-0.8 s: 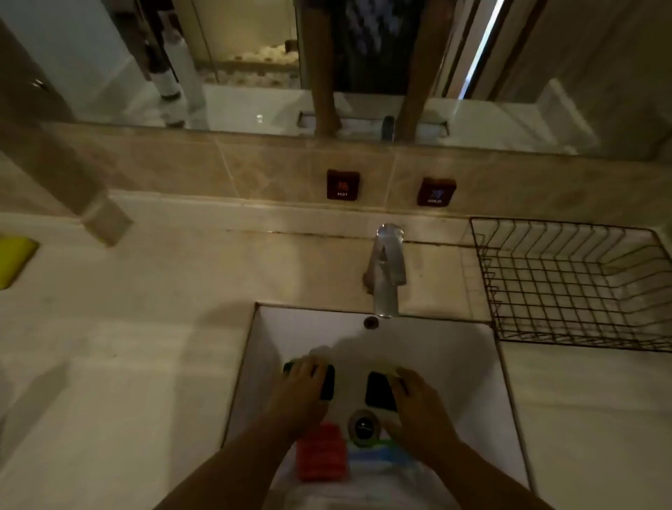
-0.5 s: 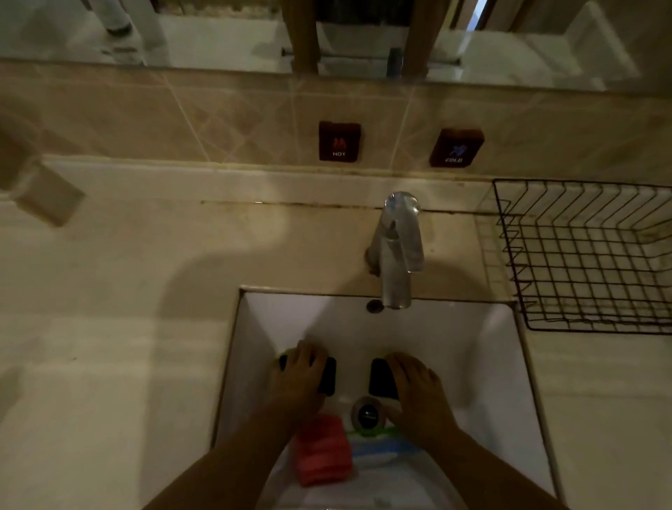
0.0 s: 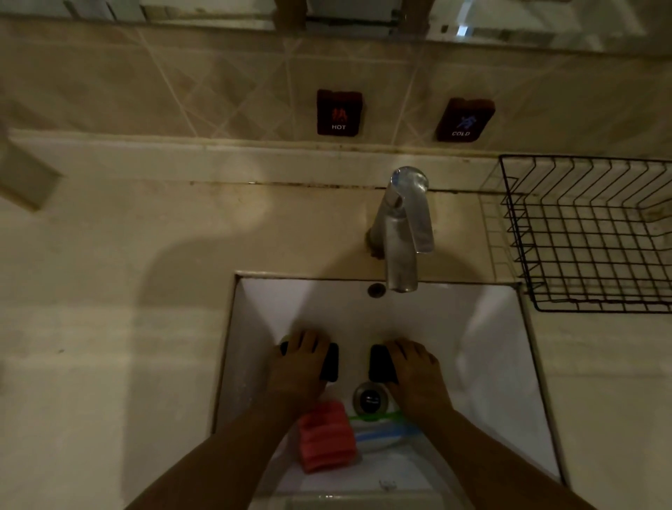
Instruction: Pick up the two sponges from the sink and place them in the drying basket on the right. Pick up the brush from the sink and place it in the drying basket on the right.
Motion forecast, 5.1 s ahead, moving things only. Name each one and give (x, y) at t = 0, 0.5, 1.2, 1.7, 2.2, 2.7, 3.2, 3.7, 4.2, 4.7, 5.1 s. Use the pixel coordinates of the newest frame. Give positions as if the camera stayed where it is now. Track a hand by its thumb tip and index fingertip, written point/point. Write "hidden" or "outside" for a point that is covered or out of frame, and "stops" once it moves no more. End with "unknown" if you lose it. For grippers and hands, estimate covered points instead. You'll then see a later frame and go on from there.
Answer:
green and yellow sponge: (311, 361) (333, 368) (416, 437) (483, 353) (588, 249) (571, 202) (550, 205) (539, 208) stops
green and yellow sponge: (393, 364) (413, 378) (519, 459) (590, 383) (671, 261) (631, 208) (597, 209) (602, 212) stops
left hand: (325, 377)/(324, 338) (357, 392)/(351, 340) (444, 472)/(448, 385) (510, 388)/(522, 308) (600, 274)/(610, 212) (568, 215)/(580, 176) (536, 215)/(552, 184) (572, 212)/(577, 199) (482, 323)/(481, 283) (382, 403)/(378, 376) (366, 416)/(365, 396)
right hand: (386, 377)/(386, 343) (401, 398)/(402, 345) (497, 483)/(498, 408) (566, 406)/(579, 327) (652, 283)/(659, 220) (613, 232)/(619, 194) (590, 225)/(591, 196) (605, 229)/(599, 205) (529, 321)/(520, 288) (415, 411)/(409, 380) (397, 419)/(394, 397)

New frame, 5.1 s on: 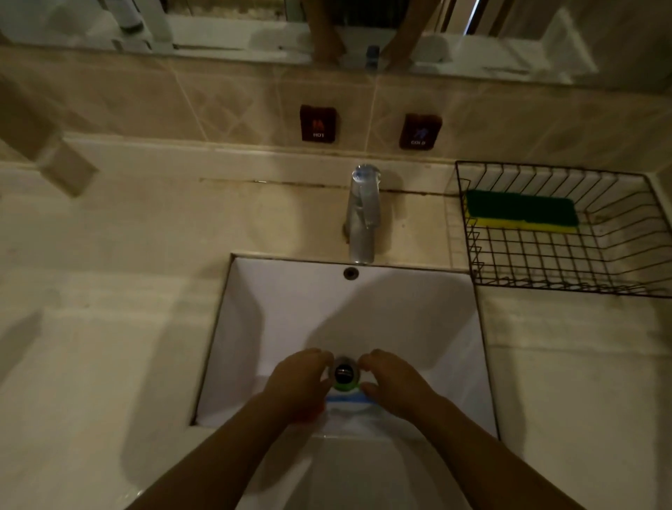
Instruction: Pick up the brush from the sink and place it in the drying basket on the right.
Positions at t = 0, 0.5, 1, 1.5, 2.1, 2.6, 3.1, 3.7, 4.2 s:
red foam brush with green handle: (338, 388) (338, 388) (344, 392) (363, 361) (448, 292) (532, 258) (573, 232) (533, 241) (529, 243)
red foam brush with blue handle: (336, 400) (336, 400) (342, 406) (358, 381) (433, 320) (515, 286) (562, 258) (534, 263) (529, 269)
left hand: (333, 375)/(334, 360) (335, 401)/(328, 399) (341, 396)/(330, 395) (361, 375)/(363, 381) (467, 315)/(456, 316) (549, 277)/(534, 285) (582, 253)/(571, 255) (535, 259)/(532, 262) (531, 266)/(524, 270)
right hand: (361, 382)/(362, 366) (361, 387)/(359, 380) (356, 396)/(359, 389) (385, 366)/(386, 366) (465, 292)/(477, 307) (541, 263)/(562, 283) (585, 243)/(598, 255) (550, 243)/(539, 243) (546, 243)/(539, 244)

